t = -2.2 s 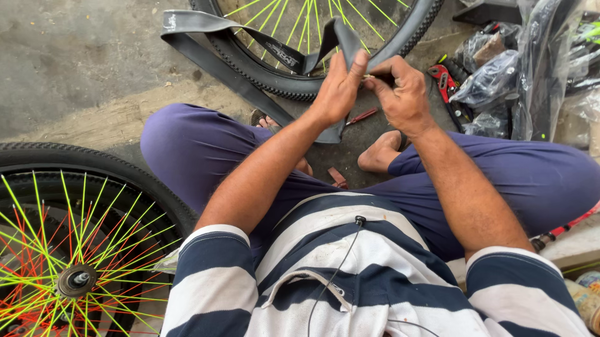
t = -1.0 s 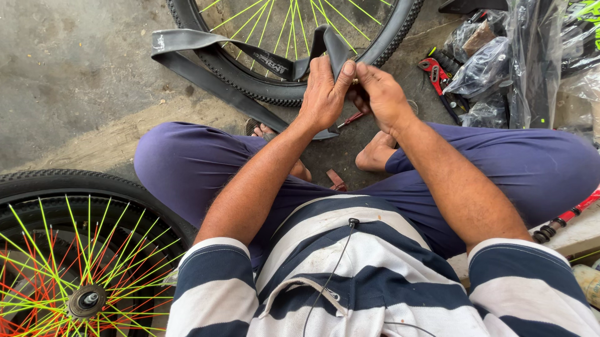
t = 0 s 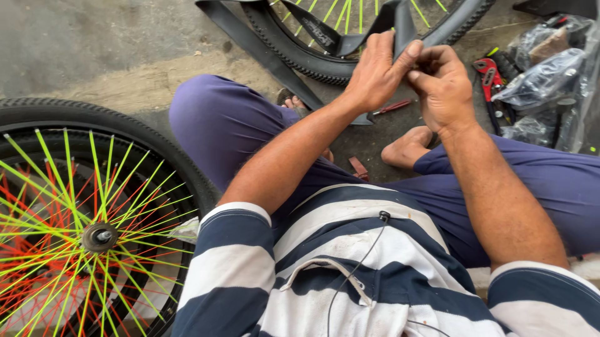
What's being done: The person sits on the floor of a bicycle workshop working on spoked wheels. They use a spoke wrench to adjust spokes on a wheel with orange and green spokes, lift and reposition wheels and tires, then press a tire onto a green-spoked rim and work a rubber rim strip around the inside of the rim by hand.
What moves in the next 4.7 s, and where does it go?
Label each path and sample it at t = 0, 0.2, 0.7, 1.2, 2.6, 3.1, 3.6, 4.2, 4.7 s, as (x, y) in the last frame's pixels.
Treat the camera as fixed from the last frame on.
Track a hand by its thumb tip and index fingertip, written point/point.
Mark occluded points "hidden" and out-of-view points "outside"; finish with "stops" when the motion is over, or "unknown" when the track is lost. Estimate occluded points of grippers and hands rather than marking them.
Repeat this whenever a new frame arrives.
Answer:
black rubber inner tube: (339, 45) (342, 44) (340, 45) (332, 35) (335, 26) (329, 26) (329, 26) (329, 26) (327, 18)
left hand: (416, 49)/(393, 28) (413, 50)/(394, 33) (398, 33)/(379, 29) (385, 29)/(361, 13) (307, 66)/(304, 54) unknown
right hand: (416, 66)/(418, 60) (413, 62)/(413, 63) (443, 50)/(444, 45) (409, 83)/(422, 73) (377, 13)/(369, 21) (387, 79)/(391, 77) (401, 95)/(400, 92) (406, 109)/(410, 106) (422, 83)/(422, 80)

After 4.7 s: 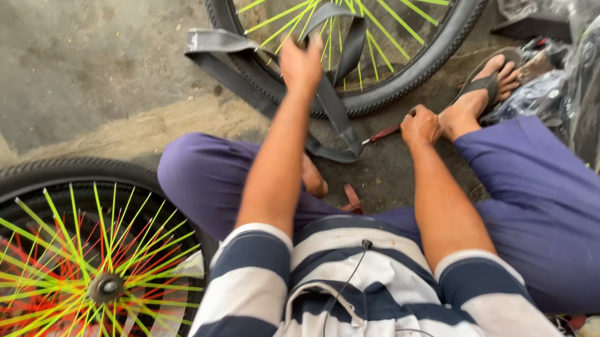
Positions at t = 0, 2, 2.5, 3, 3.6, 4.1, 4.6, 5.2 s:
black rubber inner tube: (309, 66) (327, 95) (324, 95) (324, 95) (334, 68) outside outside (369, 66)
green-spoked wheel with black tire: (345, 28) (345, 28) (345, 28) (345, 28) (345, 28) (345, 28) (345, 28) outside
right hand: (408, 111)/(409, 107) (366, 93)/(373, 74) (364, 93)/(371, 72) (369, 87)/(373, 64) (393, 33)/outside outside outside (436, 24)/(425, 7)

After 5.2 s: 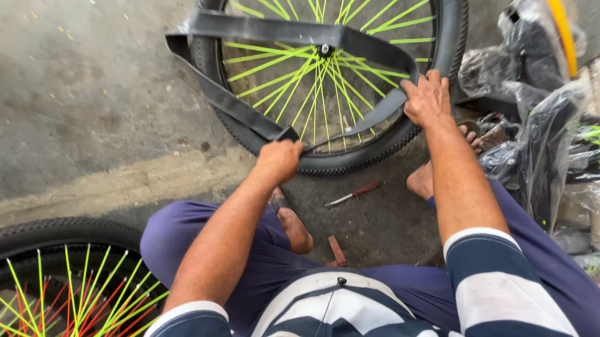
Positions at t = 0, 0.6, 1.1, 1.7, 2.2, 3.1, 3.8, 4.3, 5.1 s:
black rubber inner tube: (352, 129) (334, 139) (324, 166) (334, 154) (335, 153) (333, 150) (351, 147) (353, 146) (357, 147)
green-spoked wheel with black tire: (324, 51) (325, 84) (321, 121) (328, 130) (327, 131) (329, 125) (326, 133) (323, 137) (330, 140)
left hand: (294, 154)/(296, 151) (265, 125)/(265, 125) (272, 151)/(267, 153) (272, 142)/(270, 137) (282, 186)/(285, 170) (287, 175)/(285, 169) (317, 187)/(315, 187) (312, 190)/(312, 189) (317, 185)/(319, 178)
right hand: (410, 97)/(400, 82) (405, 133)/(401, 123) (384, 153)/(387, 137) (321, 186)/(335, 173) (315, 175)/(308, 158) (322, 167)/(316, 160) (333, 191)/(328, 181) (343, 189)/(334, 188) (338, 209)/(338, 198)

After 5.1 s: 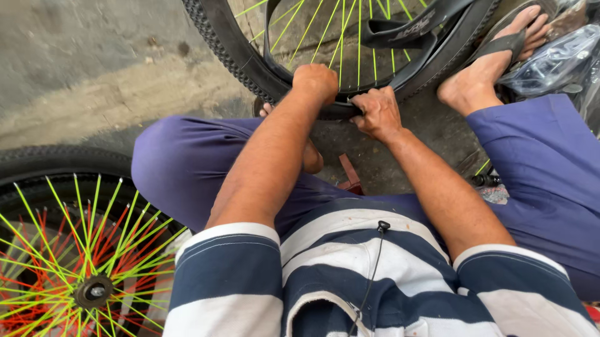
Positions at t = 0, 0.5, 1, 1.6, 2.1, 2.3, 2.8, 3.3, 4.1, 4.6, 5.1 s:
black rubber inner tube: (380, 36) (382, 39) (384, 27) (380, 25) (383, 8) (376, 11) (375, 11) (379, 13) (376, 12) (374, 10) (381, 9)
green-spoked wheel with black tire: (342, 30) (344, 35) (344, 27) (319, 24) (323, 5) outside outside outside outside outside outside
left hand: (328, 91)/(329, 82) (339, 89)/(337, 88) (339, 87)/(337, 83) (346, 106)/(324, 88) (329, 88)/(311, 74) (328, 83)/(315, 73) (327, 86)/(313, 74) (327, 85)/(316, 80) (327, 79)/(316, 77) stops
right hand: (351, 119)/(352, 105) (358, 113)/(354, 106) (366, 99)/(365, 86) (365, 93)/(377, 67) (397, 100)/(403, 94) (400, 98)/(406, 91) (341, 51)/(340, 42) (336, 65)/(328, 54) (330, 67)/(334, 59) stops

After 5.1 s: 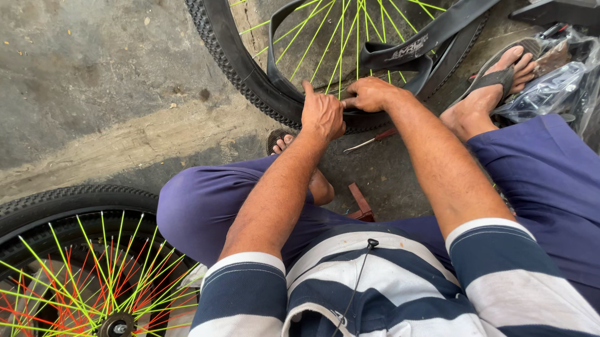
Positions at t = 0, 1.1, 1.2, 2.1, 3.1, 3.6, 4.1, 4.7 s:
black rubber inner tube: (382, 56) (377, 59) (377, 59) (377, 60) (372, 64) stops
green-spoked wheel with black tire: (337, 37) (337, 50) (338, 53) (339, 58) (347, 61) (350, 58) (345, 61) (344, 62)
left hand: (336, 115)/(328, 114) (337, 116)/(328, 116) (337, 114)/(329, 116) (338, 120)/(328, 116) (338, 129)/(343, 118) (349, 104)/(334, 95) (341, 93)/(333, 90) (341, 95)/(335, 92)
right hand: (336, 106)/(343, 97) (344, 83)/(360, 86) (338, 88)/(352, 85) (340, 85)/(345, 85) (342, 119)/(339, 91) (340, 116)/(345, 91) (339, 117)/(346, 88) (339, 117)/(346, 87)

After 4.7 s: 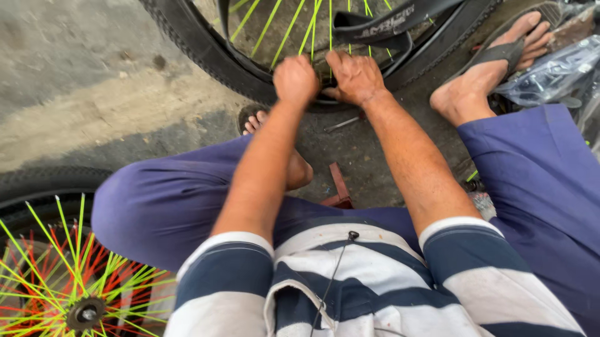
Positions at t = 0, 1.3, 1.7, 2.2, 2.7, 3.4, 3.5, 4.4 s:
black rubber inner tube: (354, 30) (363, 29) (354, 30) (365, 17) outside outside stops
green-spoked wheel with black tire: (321, 26) (330, 31) outside outside outside outside outside outside
red-handled screwdriver: (349, 122) (349, 122) (347, 124) (336, 133) (342, 132) stops
left hand: (321, 64)/(314, 60) (303, 65)/(278, 41) (232, 26)/(200, 61) (231, 15)/(195, 54) (243, 2)/(208, 43) (243, 3)/(214, 40) (240, 3)/(210, 41) (231, 1)/(200, 41)
right hand: (318, 90)/(326, 54) (361, 128)/(354, 120) (355, 115)/(351, 111) (334, 120)/(326, 115) (312, 51)/(308, 40) (308, 54)/(310, 44) (308, 55)/(311, 48) (303, 55)/(314, 43)

